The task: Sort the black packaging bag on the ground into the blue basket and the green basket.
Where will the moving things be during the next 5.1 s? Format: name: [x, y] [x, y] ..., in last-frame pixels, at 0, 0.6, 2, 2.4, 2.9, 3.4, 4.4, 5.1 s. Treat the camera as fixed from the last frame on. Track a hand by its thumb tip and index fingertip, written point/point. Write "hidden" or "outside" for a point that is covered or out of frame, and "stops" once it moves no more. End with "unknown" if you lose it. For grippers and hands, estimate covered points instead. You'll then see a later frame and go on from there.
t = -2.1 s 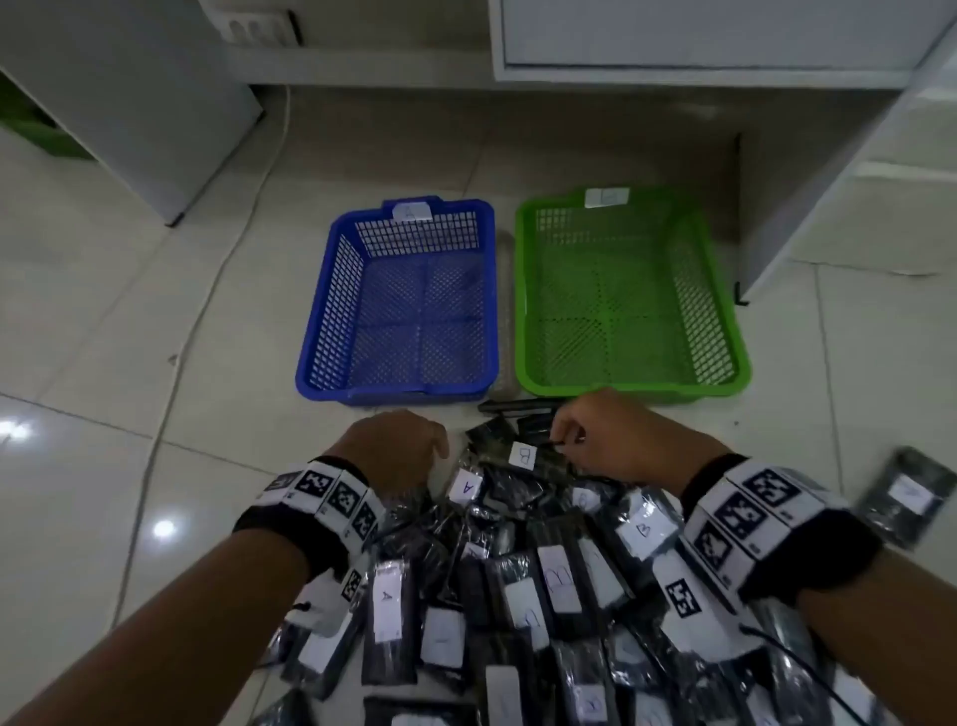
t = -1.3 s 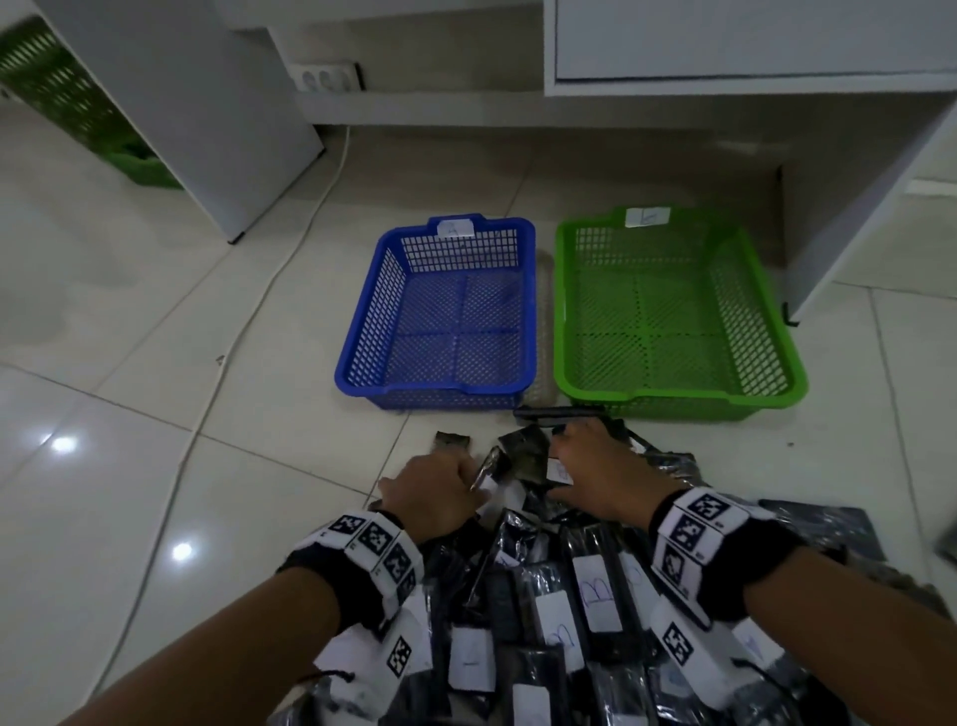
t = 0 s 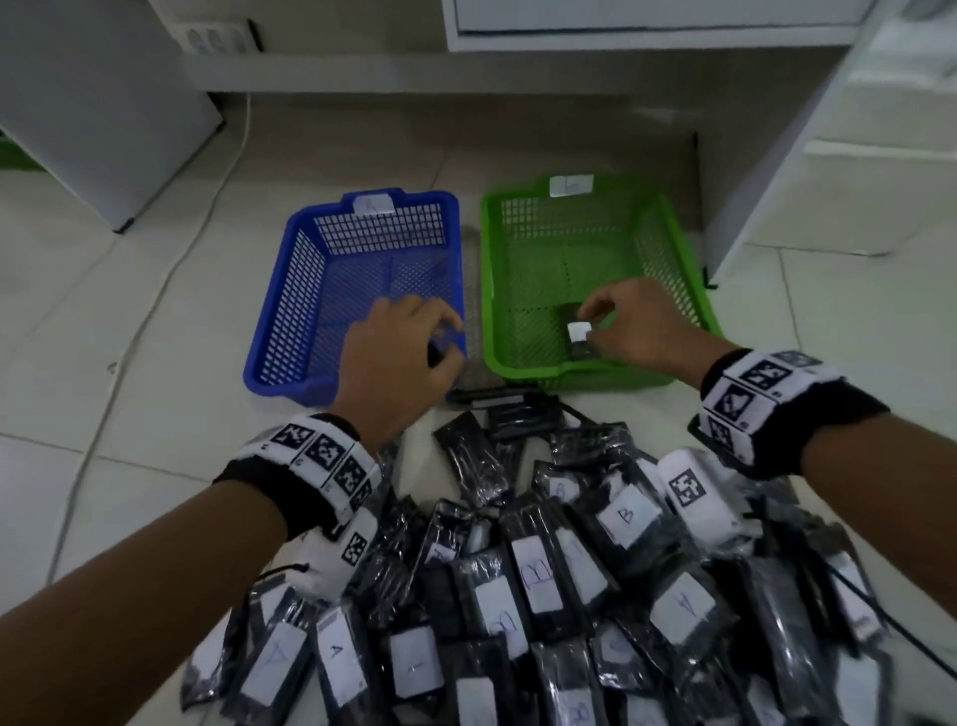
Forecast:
small black bag labelled A: [435, 353] [400, 359] stops
black bag labelled B: hidden hidden [525, 296] [536, 322] [532, 344] stops
wide black bag labelled B: [628, 515] [628, 515] [656, 283] [617, 311] [635, 316] stops
black bag labelled A: hidden hidden [642, 476] [642, 476] [642, 476] [618, 471] [396, 300] [415, 329]
small black bag labelled B: [561, 486] [561, 486] [561, 486] [561, 486] [561, 486] [478, 468] [291, 425] [552, 315]
left hand: [456, 347]/[458, 334] [544, 544]/[544, 504] [513, 288]/[503, 279] [548, 300]/[527, 325] [575, 408]/[552, 419] [579, 486]/[570, 463] [263, 426]/[263, 419] [549, 298]/[536, 293]
right hand: [590, 334]/[581, 318] [585, 494]/[577, 466] [663, 269]/[678, 290] [644, 307]/[646, 303] [626, 369]/[615, 374] [621, 517]/[635, 449] [397, 348]/[400, 290] [667, 346]/[653, 348]

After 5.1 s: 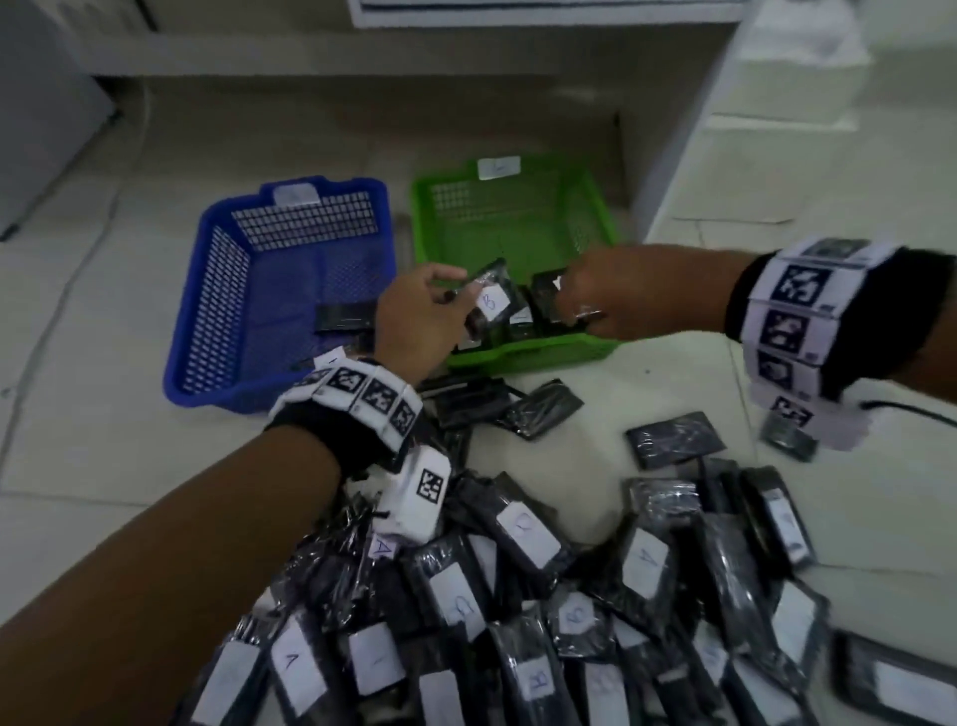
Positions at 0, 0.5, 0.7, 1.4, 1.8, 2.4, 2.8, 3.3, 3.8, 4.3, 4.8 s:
small black bag labelled B: [489, 299] [511, 319] stops
long black bag labelled B: [523, 531] [523, 531] [527, 535] [497, 323] [474, 323] [461, 327] stops
wide black bag labelled A: [643, 564] [643, 564] [642, 563] [573, 372] [548, 284] [325, 332] [336, 339] stops
small black bag labelled A: [383, 546] [383, 546] [383, 546] [383, 546] [383, 546] [383, 546] [399, 520] [336, 470] [266, 302] [288, 326] [260, 339]
long black bag labelled B: [453, 594] [453, 594] [453, 594] [453, 594] [453, 594] [453, 594] [453, 594] [459, 597] [398, 338] [505, 269] [505, 284]
left hand: [482, 282]/[468, 278] [503, 473]/[518, 450] [506, 541]/[524, 480] [474, 321]/[469, 314] [455, 273]/[450, 280] [274, 462]/[273, 473] [399, 537]/[384, 515] [330, 467]/[327, 452] [253, 280]/[222, 272] [286, 319]/[267, 325] [411, 423]/[417, 418]
right hand: [597, 321]/[584, 324] [587, 561]/[578, 527] [673, 592]/[605, 541] [594, 378]/[594, 354] [552, 289]/[568, 303] [346, 345]/[355, 342] [407, 491]/[397, 482] [434, 582]/[419, 552] [423, 312]/[428, 280] [504, 279]/[507, 284] [456, 416]/[453, 415]

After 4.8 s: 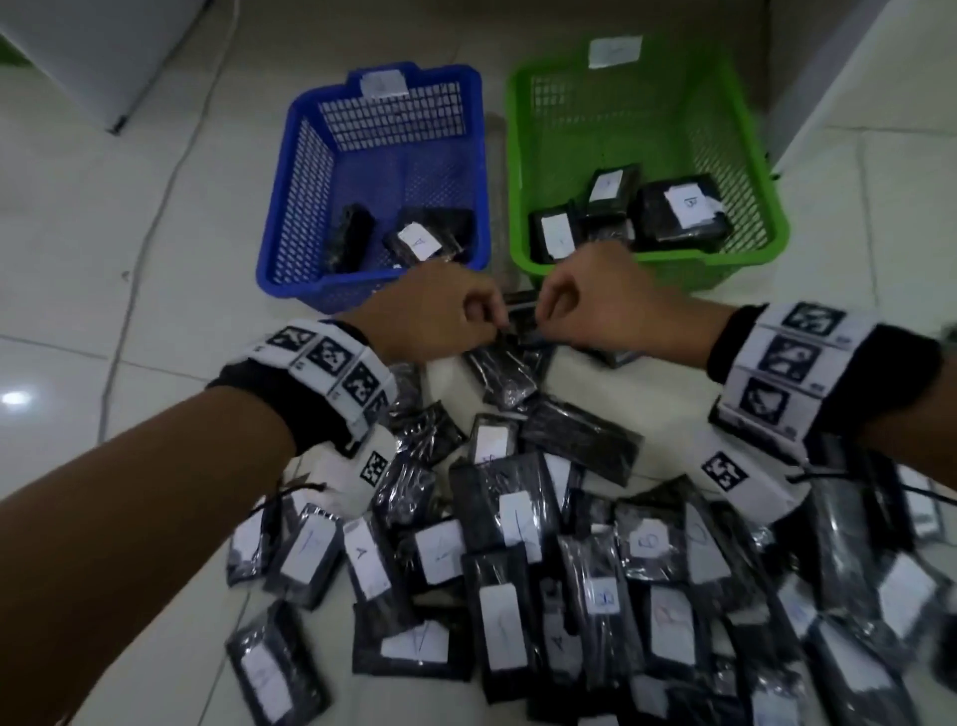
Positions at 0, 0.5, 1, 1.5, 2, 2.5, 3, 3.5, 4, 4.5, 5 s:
large black bag labelled A: [508, 509] [499, 517] [384, 360] [358, 176] [376, 178] stops
small black bag labelled A: [492, 442] [489, 438] [494, 446] [489, 194] [443, 167] [442, 203] [442, 203] [442, 203] hidden hidden hidden
black bag labelled A: [440, 551] [440, 551] [440, 551] [440, 551] [440, 551] [440, 551] [460, 536] [404, 424] [337, 213] [366, 221] [356, 254]
black bag labelled A: [559, 479] [559, 479] [559, 479] [559, 479] [559, 479] [559, 479] [545, 509] [508, 410] [442, 214] [436, 198] [451, 207]
left hand: [494, 330]/[501, 326] [479, 508]/[475, 474] [339, 342]/[341, 341] [343, 171]/[319, 166] [371, 216]/[371, 204] [376, 349]/[383, 343] [461, 576]/[454, 500] [418, 367]/[423, 395] [321, 201]/[304, 167] [356, 220]/[353, 201] [345, 399]/[356, 390]
right hand: [543, 327]/[540, 325] [489, 437]/[470, 428] [493, 456]/[476, 425] [487, 189]/[507, 197] [434, 160]/[457, 163] [458, 326]/[456, 321] [562, 499]/[525, 478] [497, 406]/[501, 383] [449, 204]/[455, 196] [426, 216]/[438, 215] [406, 387]/[398, 393]

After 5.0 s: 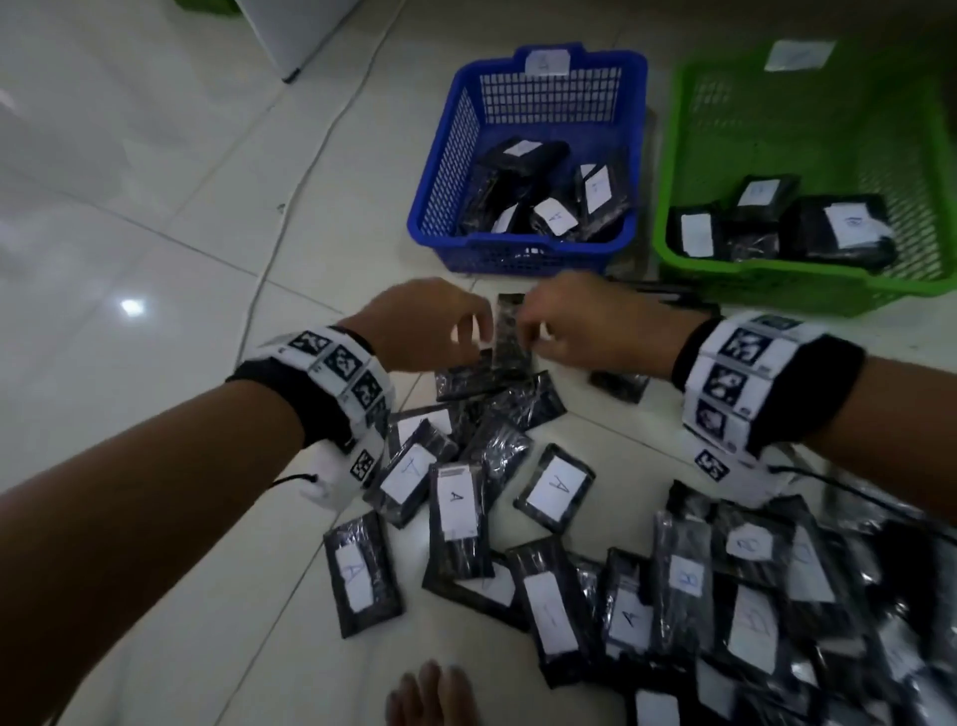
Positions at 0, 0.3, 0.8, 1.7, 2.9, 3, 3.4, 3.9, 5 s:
long black bag labelled A: [459, 512] [461, 517] [453, 502] [485, 194] [506, 204] stops
small black bag labelled A: [555, 488] [546, 500] [589, 481] [547, 208] [547, 213] hidden hidden hidden hidden
narrow black bag labelled A: [361, 435] [361, 435] [361, 435] [361, 435] [371, 292] [387, 235] [478, 164] [468, 201] [468, 201]
black bag labelled A: [408, 473] [408, 473] [408, 473] [408, 473] [461, 320] [484, 237] [560, 166] [554, 200] [554, 200]
black bag labelled A: [360, 575] [360, 575] [360, 575] [360, 575] [360, 575] [360, 575] [360, 575] [360, 575] [408, 475]
black bag labelled A: [481, 585] [481, 585] [481, 585] [481, 585] [481, 585] [481, 585] [481, 585] [481, 585] [481, 422]
left hand: [472, 345]/[482, 340] [462, 534]/[497, 471] [449, 476]/[462, 461] [458, 202]/[460, 186] [365, 293]/[368, 286] [375, 254]/[387, 225] [476, 189]/[468, 158] [415, 314]/[419, 302] [401, 443]/[396, 434]
right hand: [536, 344]/[526, 349] [570, 508]/[524, 483] [575, 486]/[577, 455] [545, 211]/[557, 205] [467, 322]/[475, 311] [491, 238]/[505, 235] [569, 170]/[577, 174] [472, 344]/[460, 341] [463, 393]/[452, 367]

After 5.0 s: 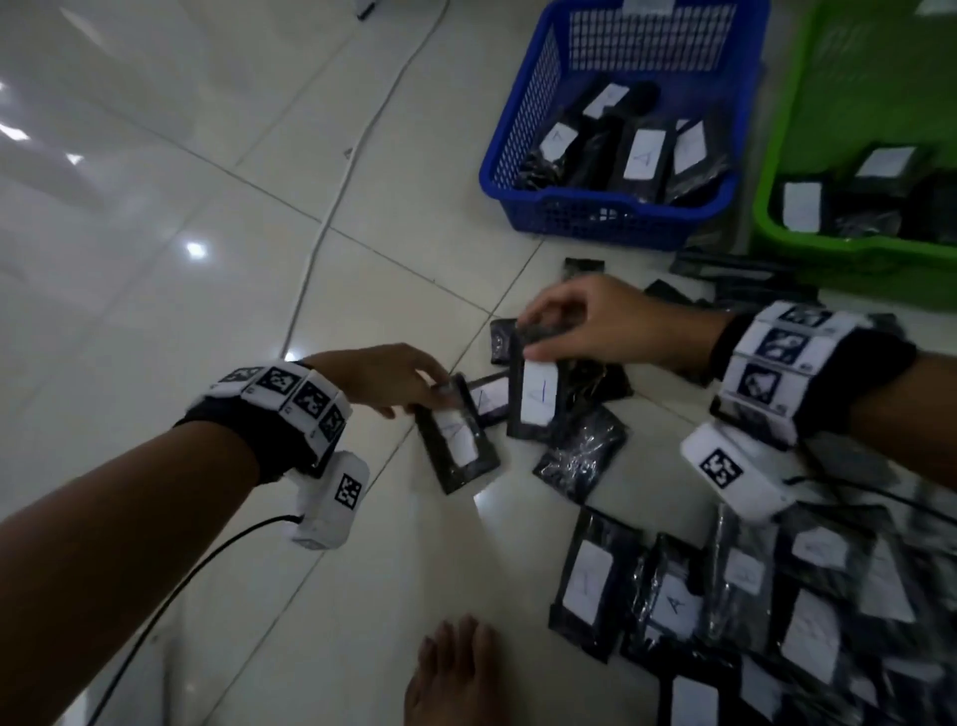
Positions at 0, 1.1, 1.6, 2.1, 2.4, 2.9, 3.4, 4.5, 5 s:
black bag labelled A: [456, 434] [585, 122] stops
black bag labelled A: [538, 389] [665, 108] [669, 109] [669, 109] [669, 109] [669, 109] hidden hidden hidden
black bag labelled A: [490, 395] [490, 395] [489, 400] [509, 408] [599, 221] [633, 154] [610, 169] stops
long black bag with white label: [589, 581] [589, 581] [589, 581] [591, 521] [716, 195] [915, 170] [919, 157] stops
brownish black bag labelled A: [579, 299] [579, 299] [579, 299] [579, 299] [579, 299] [579, 299] [580, 288] [552, 235] [556, 134]
black bag labelled A: [504, 340] [504, 340] [504, 340] [504, 340] [504, 340] [504, 340] hidden [653, 216] [643, 145]
left hand: [455, 402]/[449, 392] [567, 110]/[545, 103] [502, 389]/[502, 351] [507, 414]/[496, 392] [587, 217]/[589, 215] [638, 150]/[622, 121] [598, 312]/[581, 279] [511, 221]/[542, 217] [556, 138]/[542, 131]
right hand: [527, 357]/[518, 329] [679, 111]/[683, 94] [579, 485]/[590, 470] [615, 493]/[626, 484] [798, 196]/[797, 209] [903, 163]/[923, 183] [593, 376]/[603, 366] [669, 207]/[670, 209] [665, 155]/[664, 152]

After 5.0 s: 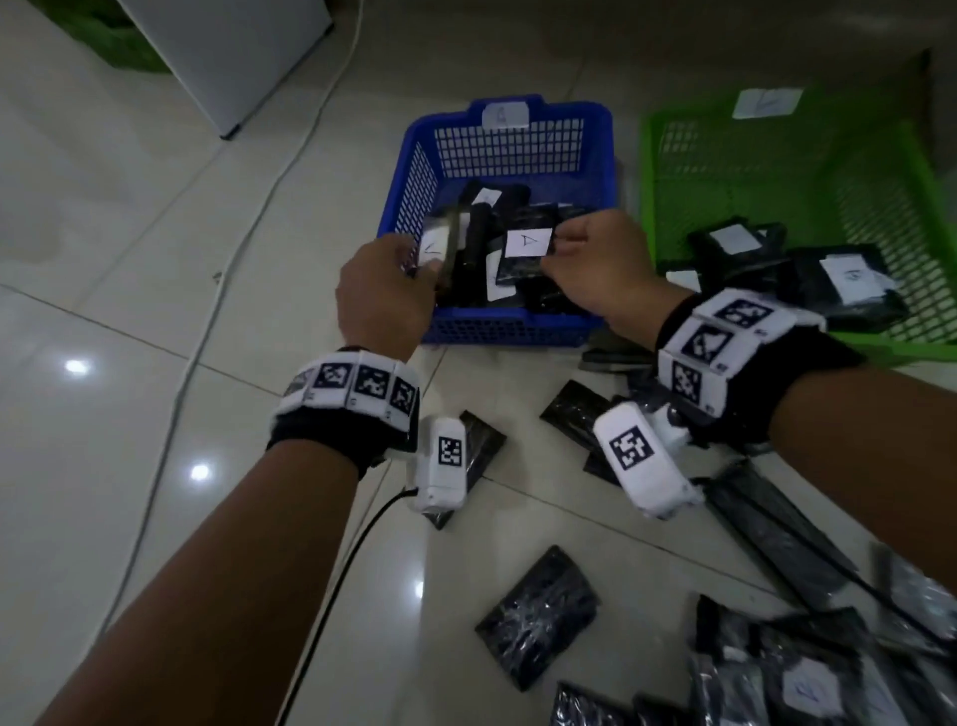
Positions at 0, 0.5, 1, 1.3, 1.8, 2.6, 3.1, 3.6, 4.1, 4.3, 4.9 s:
brownish black bag labelled A: [437, 249] [419, 263] stops
black bag labelled A: [474, 449] [462, 481] [436, 463] [439, 453] [416, 218] hidden hidden hidden hidden hidden hidden
black bag labelled A: [538, 617] [533, 623] [533, 507] [544, 442] [550, 192] stops
long black bag labelled B: [576, 415] [576, 415] [576, 415] [576, 415] [576, 415] [606, 421] [579, 452] [556, 416] [525, 325] [567, 318] [675, 255]
black bag labelled B: [619, 467] [619, 467] [619, 467] [619, 467] [619, 467] [619, 467] [631, 435] [623, 437] [637, 363] [698, 295] [858, 255]
left hand: [435, 258]/[420, 250] [488, 504]/[460, 437] [418, 445]/[435, 435] [427, 433]/[451, 418] [423, 234]/[415, 203] [589, 429]/[609, 392] [572, 483]/[582, 431] [535, 433]/[538, 453] [500, 347]/[519, 343] [540, 316]/[557, 287] [717, 273]/[709, 251]
right hand: [549, 263]/[547, 259] [541, 618]/[530, 585] [542, 504]/[551, 521] [561, 444]/[556, 452] [558, 187]/[559, 196] [602, 353]/[608, 347] [652, 502]/[642, 433] [643, 480]/[655, 483] [699, 357]/[666, 374] [770, 284]/[748, 304] [880, 272]/[888, 309]

